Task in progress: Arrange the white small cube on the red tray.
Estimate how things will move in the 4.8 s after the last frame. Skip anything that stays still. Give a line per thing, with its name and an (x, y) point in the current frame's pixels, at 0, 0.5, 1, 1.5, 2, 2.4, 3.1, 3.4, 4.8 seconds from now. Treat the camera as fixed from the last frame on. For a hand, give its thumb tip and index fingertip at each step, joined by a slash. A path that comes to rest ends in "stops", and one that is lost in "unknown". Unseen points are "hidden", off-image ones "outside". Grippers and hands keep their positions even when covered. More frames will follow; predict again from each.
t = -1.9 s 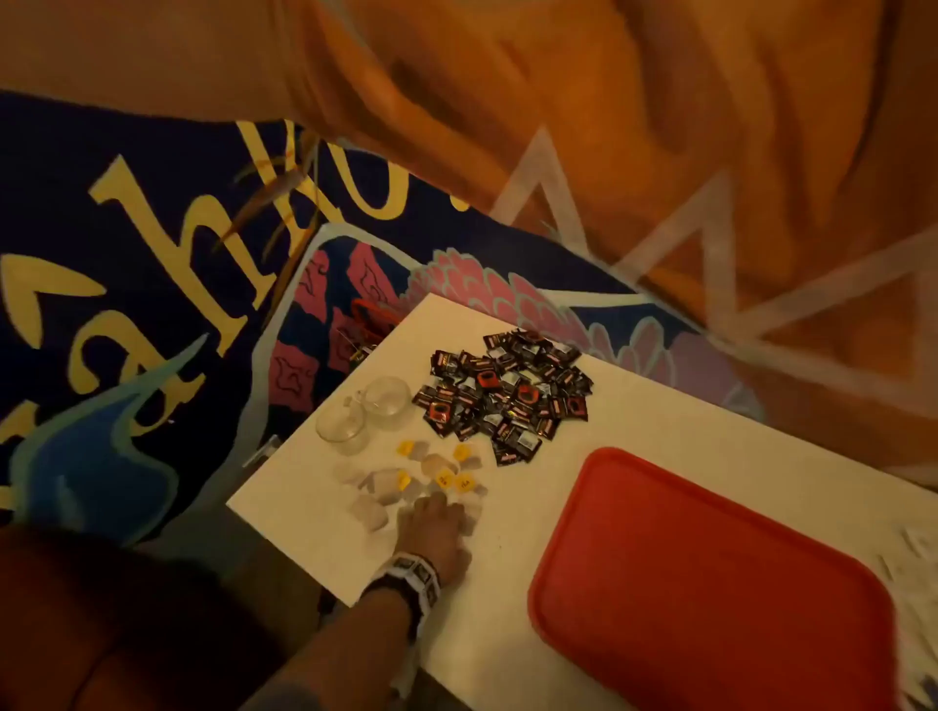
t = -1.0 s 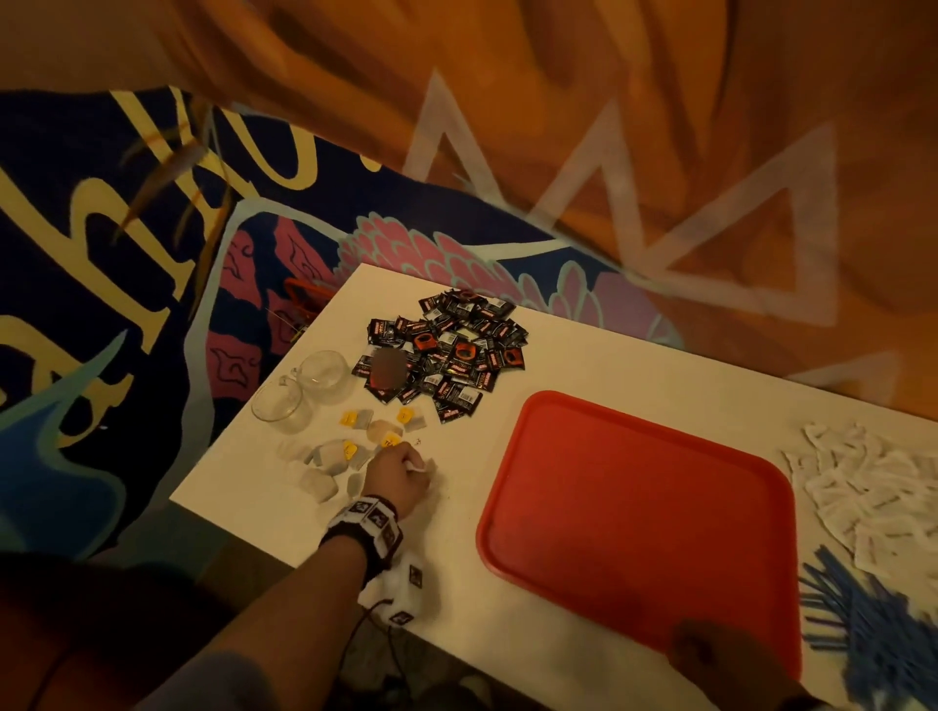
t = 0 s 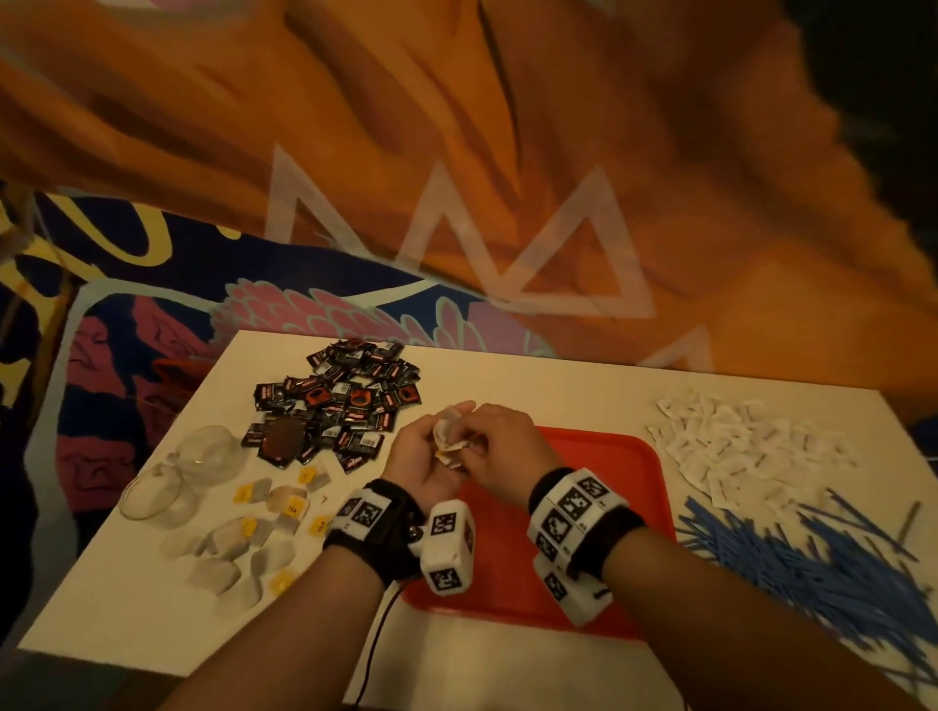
white tea bag: (450, 431) (461, 411) (472, 402) (463, 400) (458, 400) (453, 419) (451, 424) (445, 415) (445, 415)
white tea bag: hidden hidden hidden hidden hidden hidden hidden (401, 424) (488, 399)
left hand: (458, 416)/(475, 407) (453, 411)/(474, 415) (472, 394)/(467, 404) (460, 383)/(461, 397) (428, 375)/(434, 389) (385, 415)/(392, 426) (371, 403)/(387, 428) (387, 381)/(419, 418) (484, 386)/(487, 383)
right hand: (462, 450)/(452, 443) (466, 411)/(465, 414) (483, 393)/(483, 388) (468, 399)/(474, 395) (460, 409)/(465, 409) (456, 423)/(462, 422) (456, 428)/(463, 429) (436, 416)/(440, 412) (491, 399)/(494, 394)

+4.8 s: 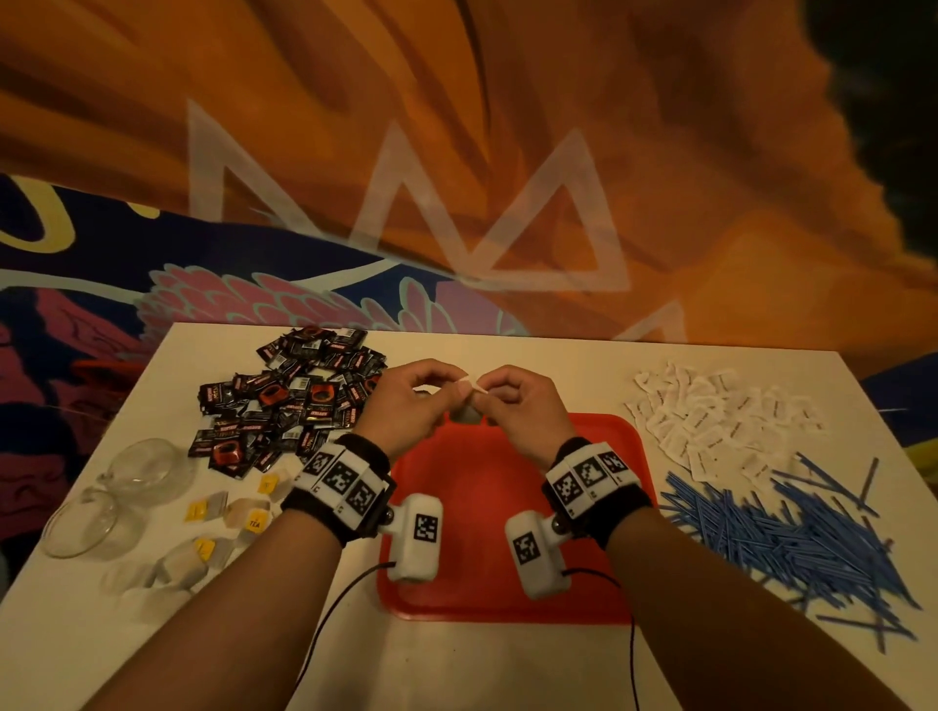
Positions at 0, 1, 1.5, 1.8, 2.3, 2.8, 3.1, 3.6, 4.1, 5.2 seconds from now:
white tea bag: (467, 399) (429, 436) stops
white tea bag with yellow tag: hidden hidden hidden hidden (395, 443) (439, 442) (457, 430) (486, 427) (536, 403) (466, 390)
left hand: (462, 384)/(465, 381) (361, 408)/(369, 405) (333, 427)/(341, 426) (335, 416)/(352, 425) (393, 394)/(417, 411) (434, 399)/(455, 415) (449, 389)/(470, 409) (485, 426)/(498, 413) (461, 435)/(489, 420) (455, 372)/(462, 375)
right hand: (471, 397)/(474, 392) (441, 441)/(435, 445) (426, 443)/(431, 445) (437, 439)/(433, 440) (401, 458)/(397, 441) (442, 441)/(448, 444) (472, 428)/(475, 428) (501, 409)/(500, 420) (547, 382)/(551, 394) (460, 401)/(472, 399)

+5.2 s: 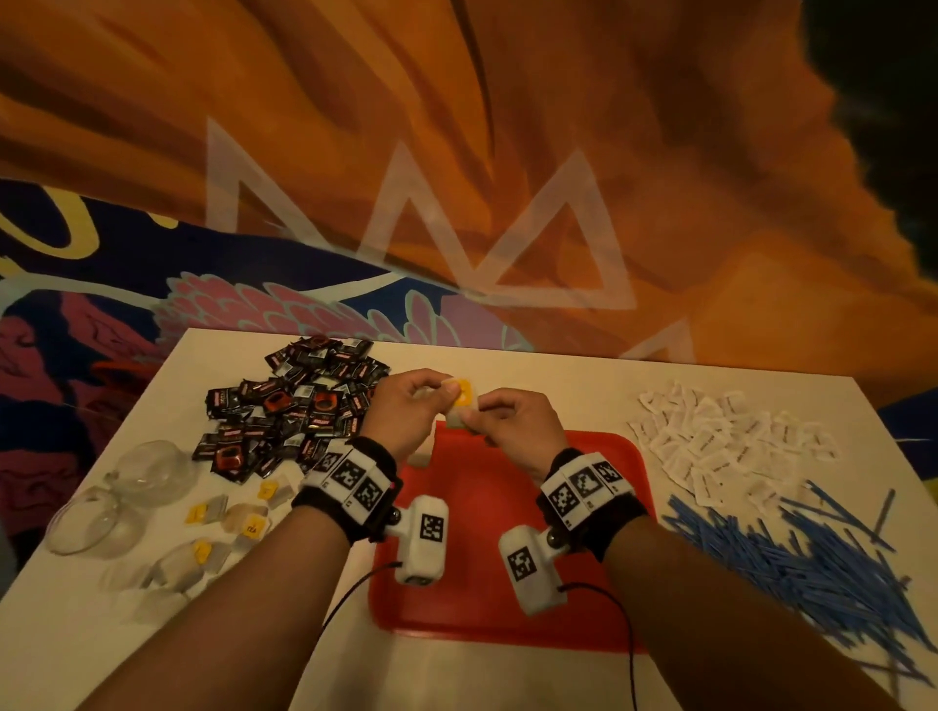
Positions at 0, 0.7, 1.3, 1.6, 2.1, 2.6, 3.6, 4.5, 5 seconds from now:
white tea bag with yellow tag: (460, 403) (451, 433) (446, 431) (444, 430) hidden hidden hidden (444, 426) (444, 426)
white tea bag: hidden hidden hidden (353, 454) (411, 428) (460, 404) (438, 416) (442, 451) (441, 449)
left hand: (450, 385)/(457, 389) (374, 419)/(382, 422) (352, 430)/(360, 431) (342, 410)/(371, 430) (401, 376)/(433, 405) (443, 401)/(430, 393) (428, 400)/(428, 402) (415, 459)/(424, 458) (414, 459)/(422, 460)
right hand: (454, 414)/(466, 413) (458, 435)/(457, 440) (452, 432)/(451, 437) (455, 431)/(455, 430) (421, 418)/(422, 417) (466, 391)/(467, 392) (440, 423)/(446, 423) (445, 455)/(451, 458) (450, 456)/(448, 451)

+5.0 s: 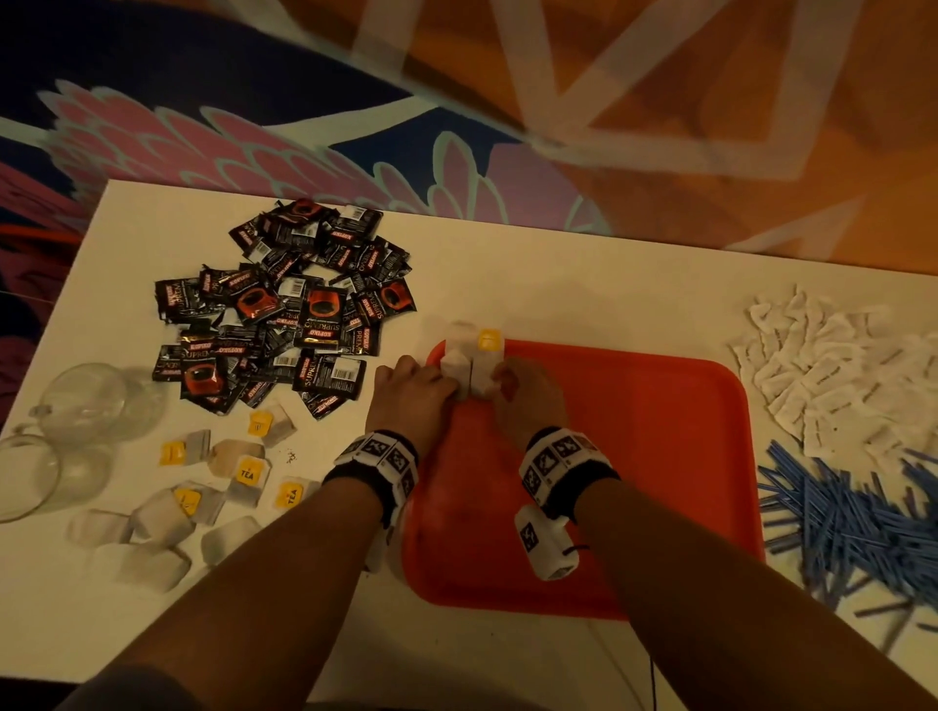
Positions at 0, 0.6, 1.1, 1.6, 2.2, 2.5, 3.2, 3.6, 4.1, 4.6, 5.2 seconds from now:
white tea bag with yellow tag: hidden hidden hidden hidden hidden hidden (309, 435) (350, 394) (508, 279) (536, 299) (503, 374)
beige tea bag: (232, 457) (232, 457) (232, 457) (232, 457) (258, 454) hidden hidden hidden hidden hidden hidden
left hand: (450, 391)/(459, 388) (451, 395)/(459, 356) (411, 410)/(409, 371) (328, 489)/(287, 452) (332, 506)/(301, 447) (316, 491)/(320, 477) (319, 471)/(337, 438) (334, 324)/(374, 360) (434, 310)/(457, 329) (522, 291)/(533, 293) (542, 340)/(533, 337)
right hand: (498, 387)/(495, 379) (495, 382)/(507, 361) (497, 386)/(502, 363) (424, 440)/(420, 427) (397, 475)/(396, 464) (388, 487)/(388, 475) (310, 449)/(318, 441) (344, 372)/(357, 367) (518, 294)/(500, 290) (553, 300)/(540, 312) (669, 269)/(667, 282)

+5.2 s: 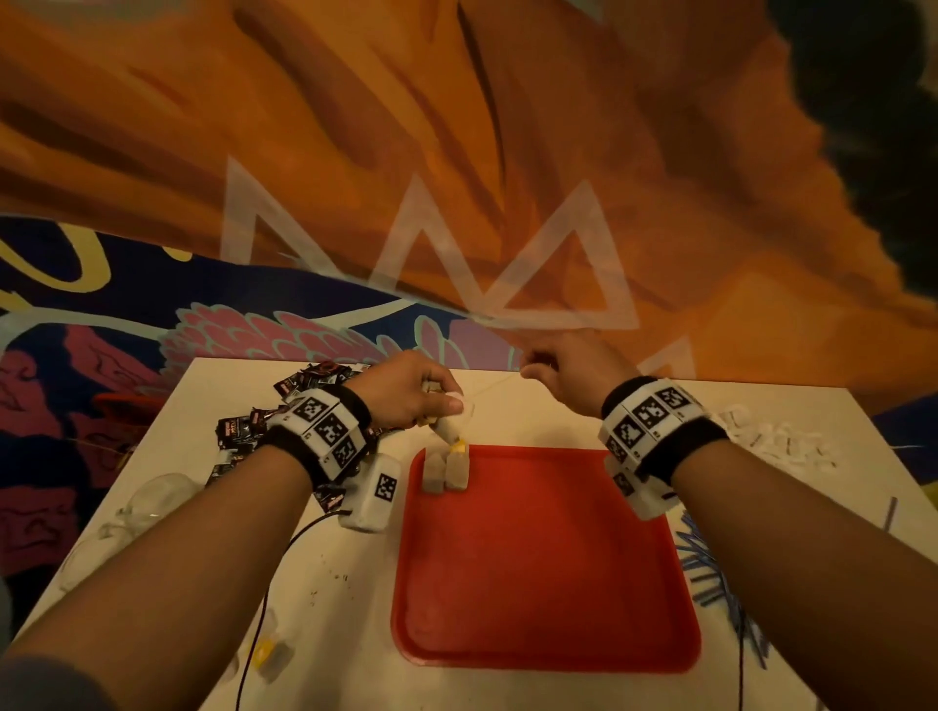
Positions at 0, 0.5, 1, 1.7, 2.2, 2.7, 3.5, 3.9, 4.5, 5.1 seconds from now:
white tea bag with yellow tag: (447, 425) (460, 426) (473, 341) (458, 357) (492, 400) (497, 410) (448, 431) (436, 489) stops
beige tea bag: hidden hidden hidden (433, 368) (469, 420) (476, 427) (433, 452) (379, 489) (358, 498) (397, 473)
left hand: (464, 403)/(462, 405) (467, 411)/(468, 417) (457, 327)/(464, 329) (446, 343)/(445, 345) (482, 387)/(488, 386) (491, 394)/(495, 395) (441, 419)/(440, 419) (379, 459)/(383, 464) (358, 468)/(363, 475) (398, 439)/(401, 458)
right hand: (521, 365)/(523, 372) (539, 359)/(548, 365) (487, 415)/(464, 414) (491, 434)/(486, 431) (501, 397)/(510, 386) (498, 390)/(503, 387) (452, 435)/(457, 433) (440, 489)/(444, 494) (440, 490)/(443, 496) (405, 483)/(396, 465)

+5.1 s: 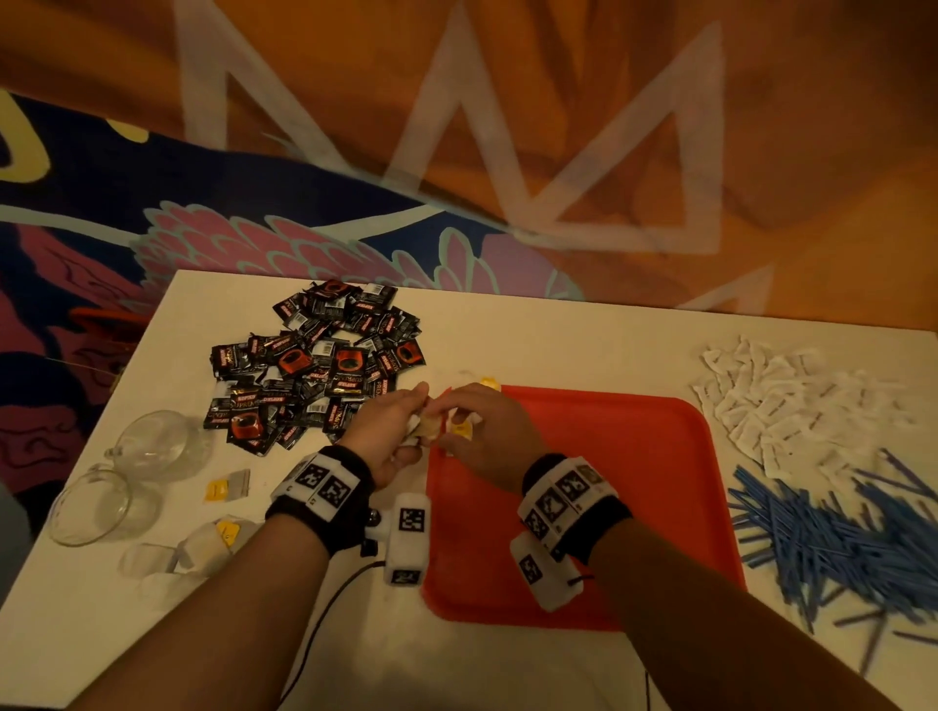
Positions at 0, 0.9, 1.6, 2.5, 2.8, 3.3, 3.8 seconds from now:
beige tea bag: (427, 427) (516, 380) (501, 416) (487, 436) stops
white tea bag with yellow tag: hidden hidden hidden hidden hidden (451, 429) (477, 431)
left hand: (426, 385)/(431, 408) (500, 355)/(501, 352) (460, 402)/(461, 402) (451, 459)/(469, 434) (450, 444)/(456, 433) (428, 368)/(471, 406) (466, 357)/(506, 407)
right hand: (437, 439)/(427, 418) (502, 388)/(506, 383) (512, 425)/(513, 425) (505, 437)/(505, 431) (507, 436)/(504, 426) (473, 421)/(472, 408) (493, 425)/(490, 421)

